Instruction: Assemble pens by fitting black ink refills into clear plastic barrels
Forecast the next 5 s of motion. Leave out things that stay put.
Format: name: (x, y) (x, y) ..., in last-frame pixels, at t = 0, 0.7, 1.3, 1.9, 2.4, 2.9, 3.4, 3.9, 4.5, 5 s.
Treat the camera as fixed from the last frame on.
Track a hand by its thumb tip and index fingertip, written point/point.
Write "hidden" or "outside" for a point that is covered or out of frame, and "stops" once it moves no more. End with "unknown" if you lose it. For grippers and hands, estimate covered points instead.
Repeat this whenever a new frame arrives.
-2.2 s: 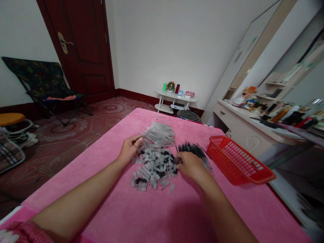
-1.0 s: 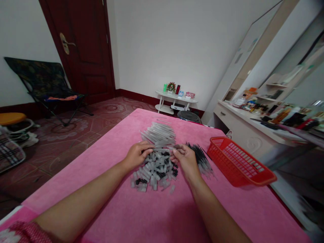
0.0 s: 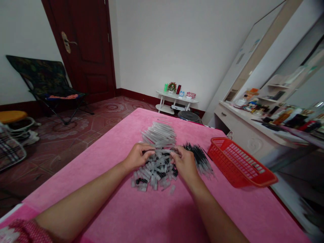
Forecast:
clear plastic pen barrel: (159, 151) (163, 158) (229, 146) hidden hidden hidden hidden hidden hidden hidden
clear plastic pen barrel: hidden hidden hidden hidden hidden hidden hidden (158, 149) (145, 139) (146, 140)
left hand: (155, 152)/(157, 152) (160, 160)/(165, 158) (154, 148)/(157, 145) (154, 148)/(157, 147) (151, 145)/(154, 143) (152, 146)/(155, 144) (152, 146)/(155, 145) (161, 154)/(162, 150) (148, 140)/(147, 140) (149, 141)/(148, 141)
right hand: (172, 153)/(169, 152) (168, 162)/(167, 163) (231, 146)/(235, 146) (175, 158)/(169, 152) (175, 156)/(167, 146) (179, 156)/(169, 145) (177, 155)/(170, 151) (163, 156)/(160, 152) (184, 159)/(186, 160) (182, 163)/(186, 162)

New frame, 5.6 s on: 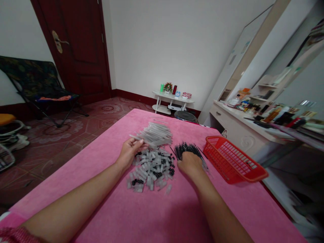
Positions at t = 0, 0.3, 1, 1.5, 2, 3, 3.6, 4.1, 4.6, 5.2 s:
clear plastic pen barrel: (141, 140) (141, 139) (140, 139) (146, 143) (141, 137) (153, 148) stops
black ink refill: (175, 154) (170, 149) (169, 147) (162, 148) hidden hidden hidden hidden hidden hidden
left hand: (144, 141)/(143, 141) (141, 139)/(140, 139) (139, 138)/(138, 138) (144, 141)/(143, 143) (138, 139)/(137, 138) (150, 147)/(149, 146) stops
right hand: (181, 161)/(183, 161) (181, 154)/(177, 155) (181, 152)/(178, 153) (170, 154)/(169, 149) (174, 170)/(177, 170) (165, 156)/(164, 154) (165, 155)/(165, 155) (165, 151)/(164, 155) (163, 153)/(164, 158) (163, 154)/(164, 156)

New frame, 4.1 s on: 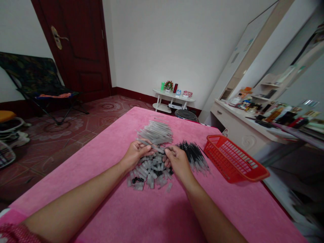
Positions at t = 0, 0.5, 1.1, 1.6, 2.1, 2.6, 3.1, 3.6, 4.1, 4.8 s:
clear plastic pen barrel: (154, 146) (154, 147) (153, 146) (151, 144) (151, 144) (152, 145) (153, 145) (149, 141) (153, 145) (154, 145)
left hand: (152, 147)/(151, 145) (152, 147)/(150, 144) (151, 146)/(150, 144) (148, 142)/(147, 143) (149, 143)/(147, 143) (149, 143)/(147, 143) (149, 144)/(148, 143) (143, 138)/(142, 139) (150, 143)/(149, 145) (151, 145)/(149, 144)
right hand: (166, 149)/(165, 153) (164, 151)/(165, 157) (163, 152)/(165, 154) (168, 158)/(165, 156) (156, 162)/(153, 159) (161, 159)/(160, 154) (164, 151)/(166, 150) (165, 150)/(166, 148) (164, 151)/(165, 149) (164, 152)/(164, 150)

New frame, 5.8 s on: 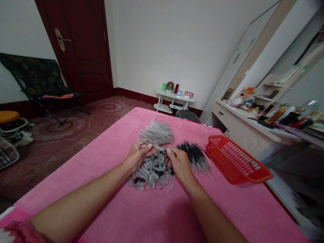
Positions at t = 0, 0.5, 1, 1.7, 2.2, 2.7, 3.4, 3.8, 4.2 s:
clear plastic pen barrel: (156, 146) (156, 147) (154, 145) (154, 146) (154, 147) (158, 150) (157, 152) (160, 154) (161, 156)
right hand: (168, 149)/(167, 158) (165, 151)/(166, 158) (170, 145)/(167, 159) (172, 170)/(167, 166) (173, 154)/(171, 150) (174, 153)/(171, 149) (170, 152)/(165, 150) (170, 155)/(165, 154) (169, 158)/(166, 160)

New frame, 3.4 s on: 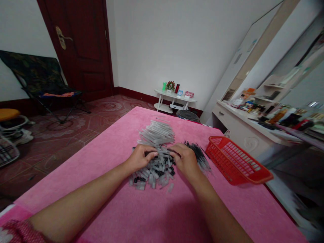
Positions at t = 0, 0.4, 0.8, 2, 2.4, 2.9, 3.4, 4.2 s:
clear plastic pen barrel: hidden hidden hidden hidden hidden (145, 142) (148, 145) (153, 151)
black ink refill: hidden hidden hidden hidden hidden (182, 145) (169, 150) (164, 154)
left hand: (157, 153)/(158, 157) (156, 155)/(159, 154) (161, 159)/(165, 153) (143, 145)/(148, 143) (147, 145)/(149, 144) (147, 143)/(150, 141) (150, 146)/(154, 144) (156, 154)/(161, 153)
right hand: (171, 152)/(166, 150) (170, 155)/(166, 154) (169, 158)/(167, 160) (189, 149)/(187, 148) (180, 162)/(183, 161) (190, 155)/(187, 156) (181, 154)/(176, 154) (170, 156)/(168, 155)

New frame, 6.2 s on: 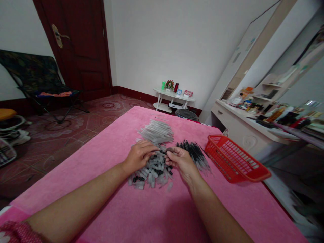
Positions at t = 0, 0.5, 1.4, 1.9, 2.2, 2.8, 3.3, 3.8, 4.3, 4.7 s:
clear plastic pen barrel: (151, 149) (151, 150) (152, 151) (152, 150) (152, 151) (152, 151) (152, 152) (150, 141) stops
left hand: (155, 153)/(159, 150) (155, 154)/(160, 151) (157, 156)/(162, 154) (156, 155)/(161, 153) (157, 155)/(162, 153) (157, 156)/(163, 155) (158, 157)/(163, 156) (143, 136)/(142, 131) (143, 135)/(142, 135) (146, 137)/(144, 137)
right hand: (167, 152)/(167, 152) (164, 154)/(165, 153) (163, 155)/(162, 157) (164, 153)/(163, 161) (163, 153)/(164, 162) (163, 154)/(164, 162) (162, 156)/(164, 164) (167, 159)/(162, 152) (166, 156)/(164, 153) (165, 154)/(164, 152)

